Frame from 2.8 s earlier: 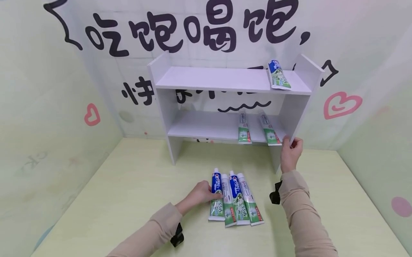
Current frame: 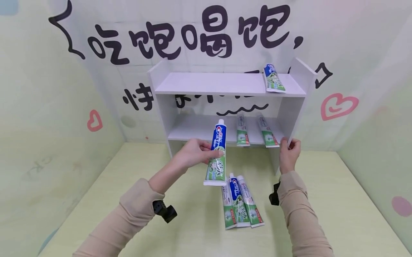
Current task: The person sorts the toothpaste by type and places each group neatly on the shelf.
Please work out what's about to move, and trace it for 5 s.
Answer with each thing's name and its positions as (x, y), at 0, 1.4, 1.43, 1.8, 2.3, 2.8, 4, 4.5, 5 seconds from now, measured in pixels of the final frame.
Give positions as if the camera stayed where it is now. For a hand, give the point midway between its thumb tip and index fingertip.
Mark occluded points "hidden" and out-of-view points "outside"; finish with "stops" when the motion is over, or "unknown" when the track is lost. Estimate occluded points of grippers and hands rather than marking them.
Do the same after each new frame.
blue and green Crest toothpaste tube: (218, 153) (230, 102) (231, 101) (233, 94) (241, 80) (245, 77) stops
left hand: (211, 152) (225, 103) (225, 102) (227, 94) (234, 81) (235, 74) (235, 78) (224, 86) (222, 120)

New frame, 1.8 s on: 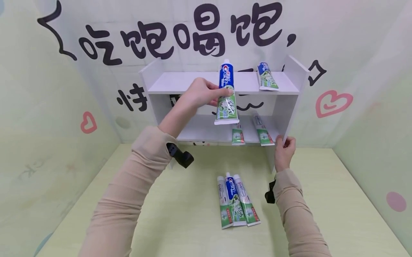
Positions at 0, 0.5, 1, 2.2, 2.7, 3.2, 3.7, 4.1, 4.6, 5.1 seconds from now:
blue and green Crest toothpaste tube: (227, 93) (235, 79) (239, 76) stops
left hand: (220, 93) (227, 80) (228, 73) (228, 76) (217, 85) (215, 119) (214, 158) (214, 174) (213, 194) (216, 198)

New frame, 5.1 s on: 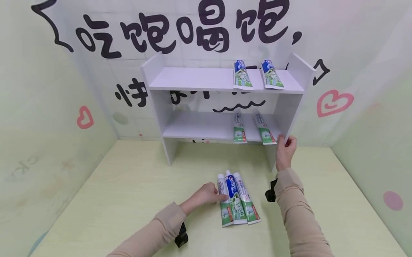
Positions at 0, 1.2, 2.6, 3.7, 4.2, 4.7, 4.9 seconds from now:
white and green toothpaste tube: (225, 201) (222, 201) (209, 166) (209, 138) (211, 132) (215, 128) (216, 126)
left hand: (216, 197) (217, 198) (204, 165) (203, 137) (206, 131) (208, 126) (209, 125)

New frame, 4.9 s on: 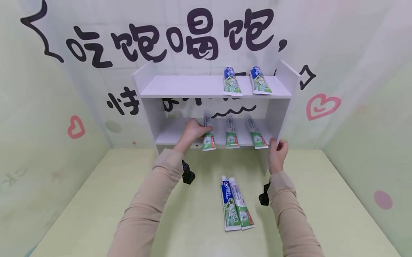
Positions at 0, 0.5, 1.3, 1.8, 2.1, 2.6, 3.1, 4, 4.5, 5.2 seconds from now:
left hand: (202, 130) (200, 130) (199, 129) (194, 133) (194, 138) (197, 157) (207, 173) (219, 195) (221, 196) (223, 196)

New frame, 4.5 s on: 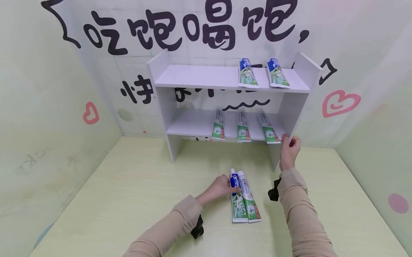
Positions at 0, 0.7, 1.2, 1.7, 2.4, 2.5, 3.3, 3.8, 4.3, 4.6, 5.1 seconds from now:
blue and green Crest toothpaste tube: (238, 196) (238, 196) (237, 198) (232, 199) (223, 181) (222, 177) (214, 157) (209, 145) (206, 132) (206, 121) (206, 106)
left hand: (230, 189) (232, 190) (230, 192) (225, 191) (218, 174) (217, 170) (208, 149) (203, 138) (200, 125) (200, 114) (199, 99)

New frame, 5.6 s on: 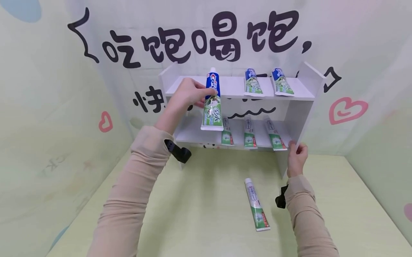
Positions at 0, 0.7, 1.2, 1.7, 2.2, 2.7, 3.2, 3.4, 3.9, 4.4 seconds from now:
blue and green Crest toothpaste tube: (212, 100) (217, 86) (219, 82) stops
left hand: (204, 93) (208, 80) (208, 74) (209, 74) (210, 75) (210, 74) (208, 74) (207, 78) (206, 92) (219, 130)

